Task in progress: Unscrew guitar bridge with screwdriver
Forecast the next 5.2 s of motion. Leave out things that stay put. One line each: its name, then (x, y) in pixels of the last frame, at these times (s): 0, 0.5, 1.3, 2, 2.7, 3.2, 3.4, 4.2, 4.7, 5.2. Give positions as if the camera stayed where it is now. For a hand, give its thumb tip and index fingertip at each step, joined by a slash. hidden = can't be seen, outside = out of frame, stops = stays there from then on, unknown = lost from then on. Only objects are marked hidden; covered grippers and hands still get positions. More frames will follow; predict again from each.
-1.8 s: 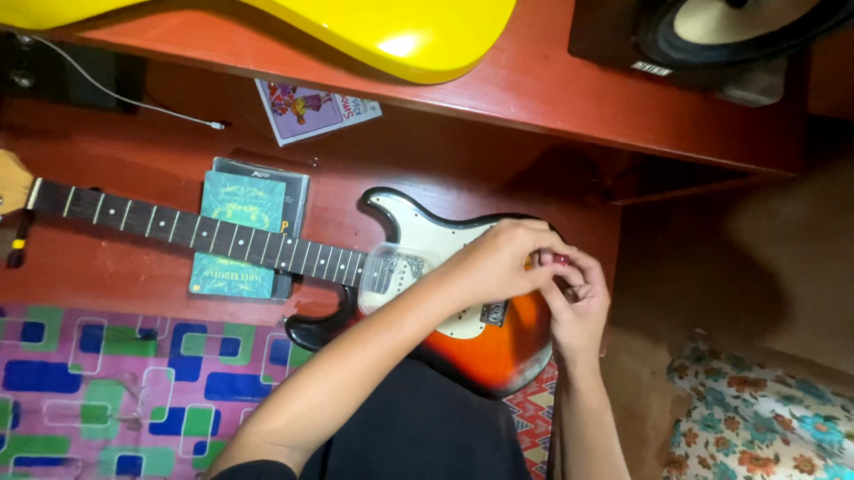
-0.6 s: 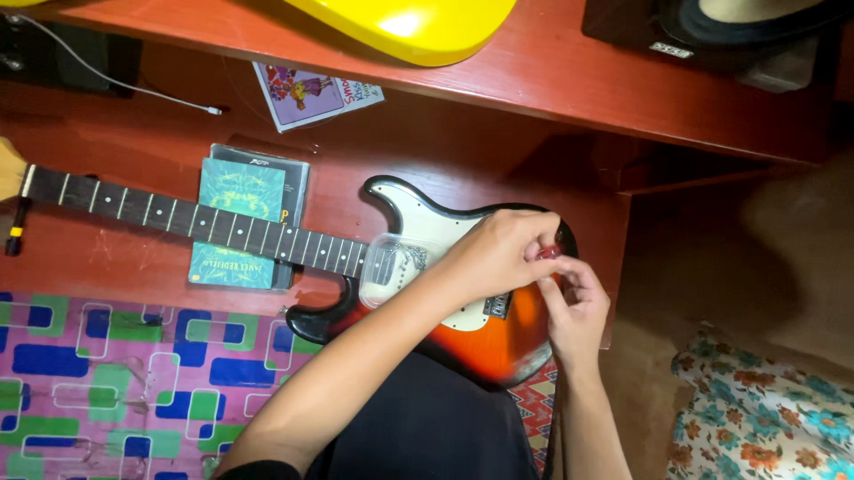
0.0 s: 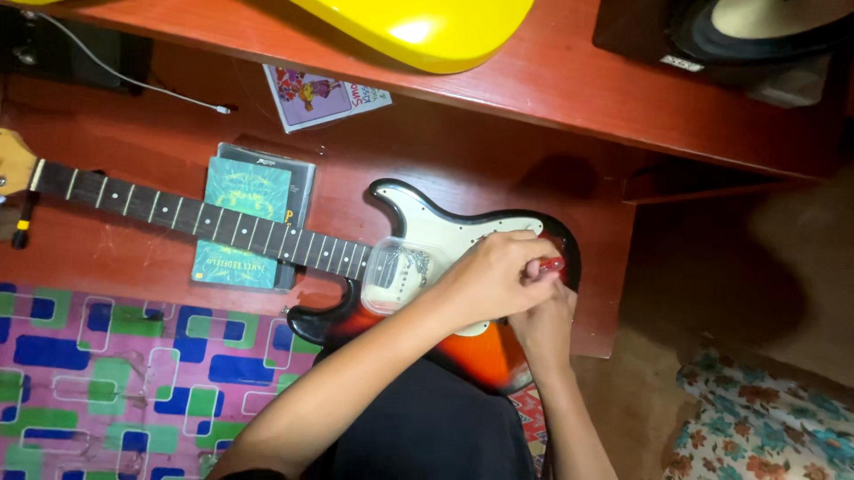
red-handled screwdriver: (548, 267) (548, 263) (518, 252) (569, 306) (561, 298) (555, 293) (566, 285) (562, 279) (545, 267) (463, 250)
left hand: (555, 281)/(547, 271) (567, 269)/(551, 266) (540, 262)/(531, 249) (496, 270)/(498, 274) (585, 314)/(603, 311) (568, 310)/(568, 283) (578, 303)/(587, 274) (583, 302)/(594, 260) (579, 282)/(547, 268) (502, 232)/(464, 230)
right hand: (506, 292)/(517, 278) (495, 294)/(507, 282) (500, 293)/(508, 277) (548, 288)/(530, 290) (539, 293)/(530, 287) (532, 303)/(537, 285) (544, 288)/(554, 277) (537, 282)/(555, 274) (505, 296)/(521, 281) (488, 294)/(492, 286)

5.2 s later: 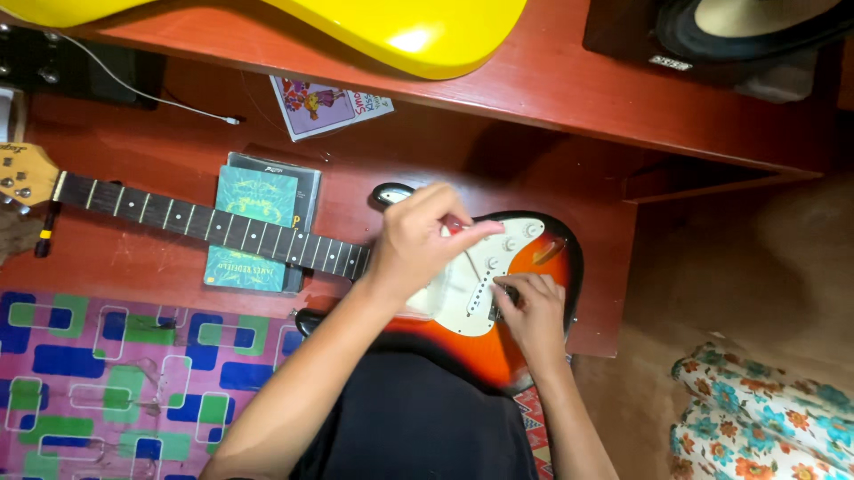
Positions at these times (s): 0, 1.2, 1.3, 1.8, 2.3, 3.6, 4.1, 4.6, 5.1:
red-handled screwdriver: (463, 245) (436, 241) (432, 237) (364, 228) (504, 263) (551, 318) (553, 328) (531, 310) (533, 310)
left hand: (500, 227)/(463, 226) (469, 214)/(436, 223) (466, 212)/(433, 221) (384, 186)/(354, 203) (545, 266)/(509, 260) (506, 319)/(508, 317) (547, 326)/(560, 325) (548, 327)/(561, 298) (552, 324)/(568, 293)
right hand: (491, 291)/(495, 283) (495, 288)/(504, 269) (497, 290)/(508, 269) (430, 277)/(455, 253) (506, 297)/(520, 301) (541, 306)/(528, 314) (529, 327)/(550, 300) (522, 317)/(535, 297) (522, 320)/(530, 305)

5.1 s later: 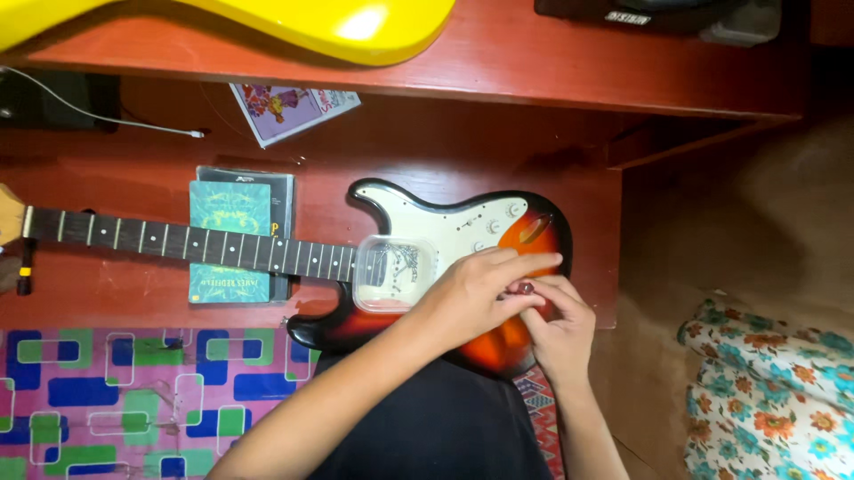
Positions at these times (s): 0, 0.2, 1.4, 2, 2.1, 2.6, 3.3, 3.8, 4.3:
red-handled screwdriver: (522, 288) (523, 285) (524, 284) (542, 277) (538, 287) (541, 290) (538, 283) (533, 286) (532, 289)
left hand: (540, 301)/(553, 268) (526, 297)/(528, 286) (555, 294)/(523, 288) (553, 292)/(558, 278) (554, 303)/(543, 289) (556, 302)/(537, 289) (558, 291)/(565, 285) (548, 300)/(555, 286) (547, 308)/(541, 292)
right hand: (514, 299)/(520, 284) (518, 297)/(535, 274) (512, 297)/(516, 280) (529, 295)/(542, 283) (517, 292)/(521, 281) (526, 303)/(526, 283) (523, 290)/(530, 274) (526, 297)/(535, 278) (522, 306)/(526, 280)

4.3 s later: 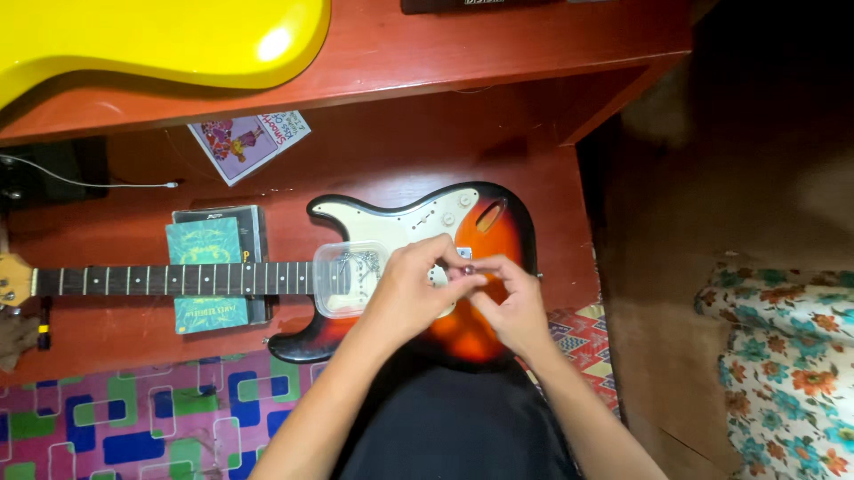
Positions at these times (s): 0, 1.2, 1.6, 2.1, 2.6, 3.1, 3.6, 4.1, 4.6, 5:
red-handled screwdriver: (467, 271) (472, 271) (467, 265) (463, 262) (461, 276) (466, 266) (466, 268) (466, 273) (475, 263) (489, 265)
left hand: (477, 284)/(467, 270) (477, 283)/(473, 268) (471, 274)/(473, 261) (475, 271)/(457, 262) (481, 281)/(481, 249) (476, 275)/(475, 261) (475, 278)/(468, 265) (491, 281)/(465, 270) (469, 277)/(473, 253) (455, 299)/(458, 282)
right hand: (468, 290)/(466, 264) (460, 282)/(480, 250) (463, 285)/(475, 241) (455, 284)/(465, 264) (456, 284)/(459, 268) (465, 280)/(469, 263) (463, 286)/(474, 247) (457, 282)/(470, 270) (479, 270)/(470, 253) (492, 260)/(479, 251)

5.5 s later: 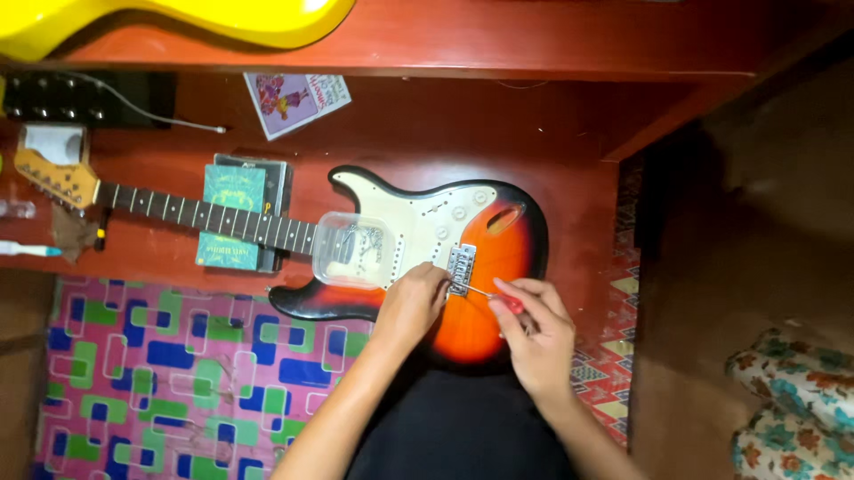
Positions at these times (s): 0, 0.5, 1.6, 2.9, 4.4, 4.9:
red-handled screwdriver: (494, 297) hidden (479, 274) (480, 238) (522, 283) (500, 252)
left hand: (444, 286)/(445, 283) (451, 300)/(454, 293) (449, 285)/(444, 280) (452, 286)/(453, 276) (416, 276)/(402, 282) (349, 248)/(339, 252)
right hand: (495, 305)/(499, 282) (459, 256)/(452, 254) (462, 278)/(465, 252) (473, 244)/(476, 214) (530, 273)/(533, 256) (508, 249)/(512, 238)

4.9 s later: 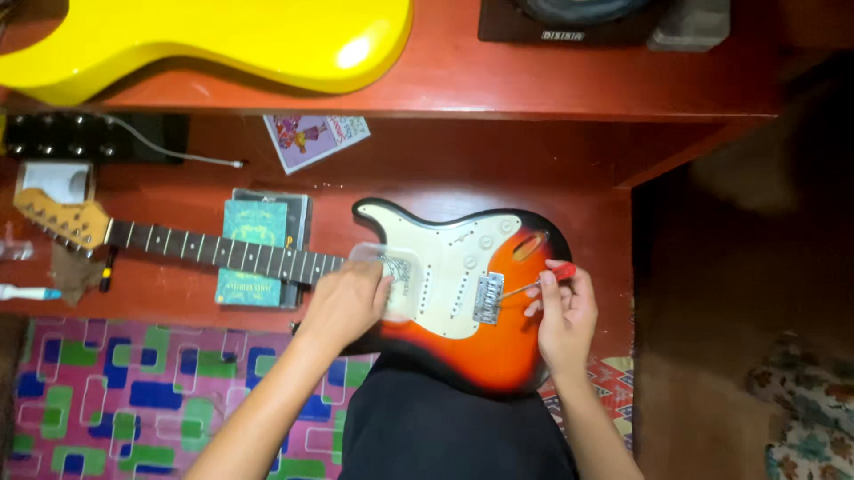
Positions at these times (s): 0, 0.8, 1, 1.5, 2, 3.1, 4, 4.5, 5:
red-handled screwdriver: (540, 280) (514, 293) (512, 293) (502, 298) (495, 285) (491, 274) (490, 270) (494, 275) (507, 281)
left hand: (387, 280)/(375, 284) (362, 284)/(362, 277) (361, 284)/(362, 275) (364, 283)/(356, 270) (385, 276)/(391, 255) (499, 287)/(480, 275) (495, 282)/(482, 270) (502, 286)/(480, 271) (517, 290)/(502, 272)
right hand: (549, 277)/(550, 266) (516, 288)/(528, 286) (518, 291)/(525, 288) (509, 297)/(518, 294) (486, 285)/(493, 279) (481, 291)/(495, 271) (489, 290)/(509, 260) (479, 291)/(497, 277) (488, 283)/(498, 276)

